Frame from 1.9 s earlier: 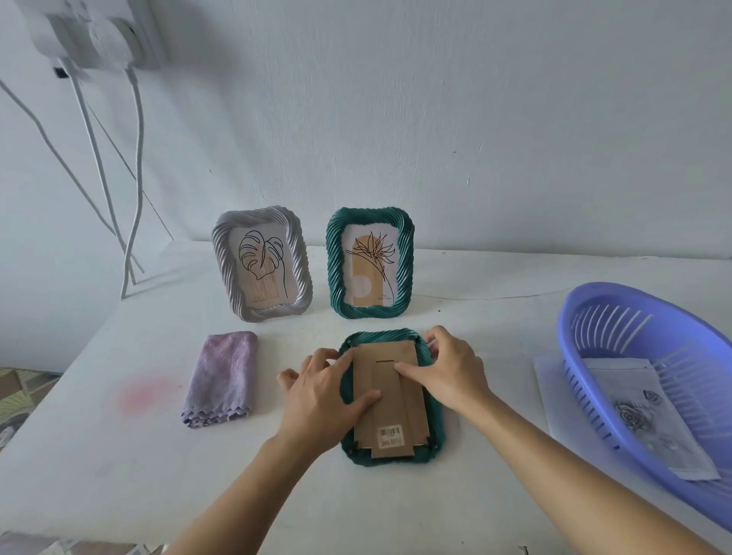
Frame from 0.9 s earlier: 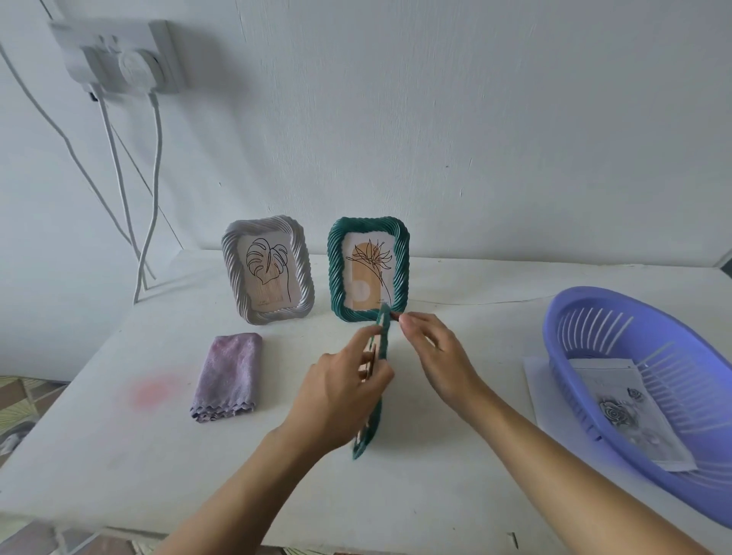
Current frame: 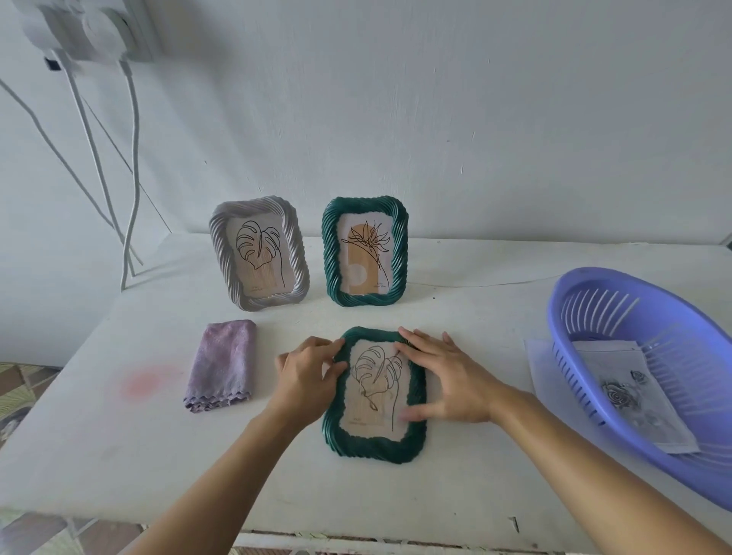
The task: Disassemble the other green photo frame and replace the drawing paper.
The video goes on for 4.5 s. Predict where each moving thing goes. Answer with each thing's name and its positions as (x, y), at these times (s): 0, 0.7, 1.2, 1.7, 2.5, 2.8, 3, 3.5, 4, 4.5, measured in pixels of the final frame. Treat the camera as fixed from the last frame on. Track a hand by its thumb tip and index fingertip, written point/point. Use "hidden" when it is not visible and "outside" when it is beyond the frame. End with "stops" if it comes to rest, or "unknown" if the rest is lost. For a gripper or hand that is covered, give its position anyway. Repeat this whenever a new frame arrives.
folded lilac cloth: (222, 365) (222, 365) (229, 363) (237, 368) (377, 351) (381, 385) (373, 376) (361, 347) (359, 400) (367, 343)
left hand: (341, 361)/(343, 339) (300, 347)/(294, 334) (226, 351)/(200, 350) (224, 356)/(223, 368) (344, 341)/(338, 325) (343, 417)/(341, 355) (343, 417)/(341, 356) (347, 433)/(340, 356) (358, 433)/(336, 352) (358, 433)/(338, 351)
right hand: (397, 413)/(395, 338) (401, 418)/(395, 321) (399, 417)/(396, 325) (399, 418)/(395, 326) (386, 337)/(399, 301) (392, 370)/(379, 348) (395, 366)/(367, 346) (377, 364)/(368, 347) (379, 408)/(360, 402) (378, 356)/(370, 349)

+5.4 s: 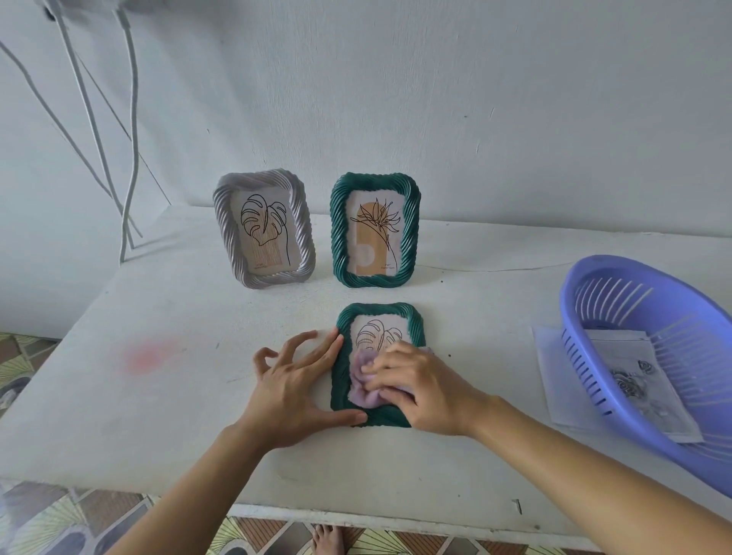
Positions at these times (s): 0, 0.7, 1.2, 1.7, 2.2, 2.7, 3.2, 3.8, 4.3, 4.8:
folded lilac cloth: (365, 379) (360, 328) (405, 377) (360, 321) (395, 351) (369, 323) (280, 325) (243, 339) (244, 340) (236, 343)
left hand: (365, 416)/(343, 331) (368, 418)/(348, 329) (366, 417)/(344, 331) (369, 418)/(346, 328) (360, 366)/(349, 327) (364, 312)/(377, 300) (263, 297)/(263, 301) (239, 343)/(255, 310) (220, 349)/(238, 320) (216, 351)/(233, 319)
right hand: (378, 389)/(366, 385) (364, 339)/(358, 337) (417, 379)/(402, 381) (362, 327)/(360, 328) (394, 334)/(385, 323) (393, 322)/(377, 297) (405, 326)/(400, 312) (412, 333)/(412, 314) stops

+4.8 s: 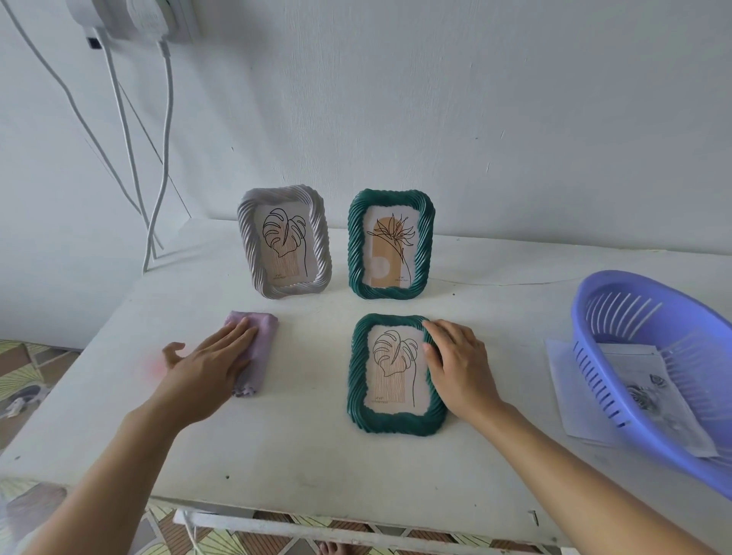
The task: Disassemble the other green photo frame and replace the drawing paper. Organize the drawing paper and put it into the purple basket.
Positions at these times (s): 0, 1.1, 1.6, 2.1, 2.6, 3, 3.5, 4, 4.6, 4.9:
green photo frame with leaf drawing: (396, 373) (400, 367) (418, 342) (487, 280) (521, 231) (510, 235) (509, 246) stops
folded lilac cloth: (250, 352) (221, 346) stops
left hand: (237, 358)/(252, 327) (357, 345)/(358, 336) (379, 308)/(396, 310) (447, 248)/(461, 251) (483, 210)/(493, 186) (473, 224)/(496, 210) (471, 235)/(494, 205) (468, 243)/(491, 209) (476, 223)/(492, 217) (508, 326)/(519, 322)
right hand: (428, 343)/(427, 325) (434, 339)/(438, 330) (461, 311)/(450, 310) (538, 256)/(529, 261) (563, 216)/(572, 184) (539, 238)/(542, 201) (546, 257)/(541, 222) (544, 249)/(541, 220) (606, 262)/(602, 256) (589, 352)/(594, 330)

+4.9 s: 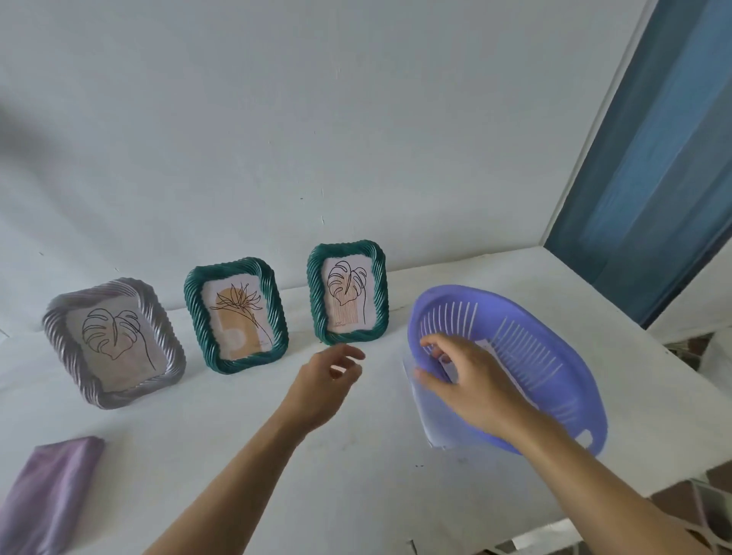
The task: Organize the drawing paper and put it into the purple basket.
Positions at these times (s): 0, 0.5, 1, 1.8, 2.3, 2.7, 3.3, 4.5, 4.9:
stack of drawing papers with cat picture: (435, 414) (435, 414) (451, 402) (453, 408) (441, 396) (393, 391) (367, 372) (456, 308) (496, 328)
purple plastic basket: (507, 368) (529, 356) (543, 350) (548, 349) (550, 348) (531, 357) (528, 365) stops
left hand: (355, 366)/(364, 359) (421, 406)/(426, 386) (436, 377)/(419, 344) (441, 380)/(430, 363) (425, 377)/(418, 362) (382, 377)/(369, 350) (352, 356)/(335, 318) (432, 323)/(429, 283) (472, 342)/(463, 304)
right hand: (416, 371)/(421, 348) (464, 367)/(454, 331) (480, 362)/(469, 329) (476, 364)/(470, 329) (476, 365)/(469, 330) (450, 370)/(448, 336) (381, 358)/(385, 326) (463, 322)/(456, 310) (507, 331)/(510, 303)

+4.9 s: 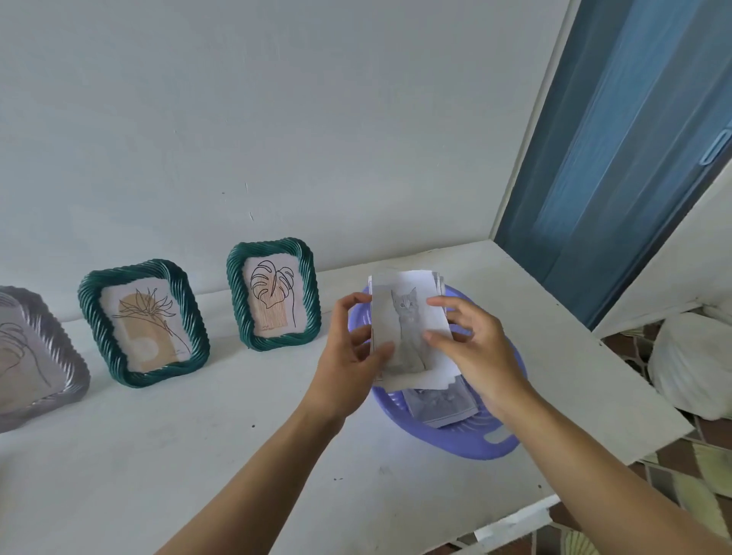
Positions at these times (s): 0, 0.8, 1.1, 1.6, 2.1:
stack of drawing papers with cat picture: (409, 330) (436, 326) (432, 360) (427, 370) (427, 375)
left hand: (386, 345)/(376, 304) (393, 337)/(390, 292) (370, 350)/(367, 323) (369, 349)/(361, 321) (365, 349)/(359, 326)
right hand: (424, 332)/(427, 302) (453, 333)/(457, 288) (446, 359)/(440, 322) (446, 372)/(442, 338) (458, 335)/(453, 318)

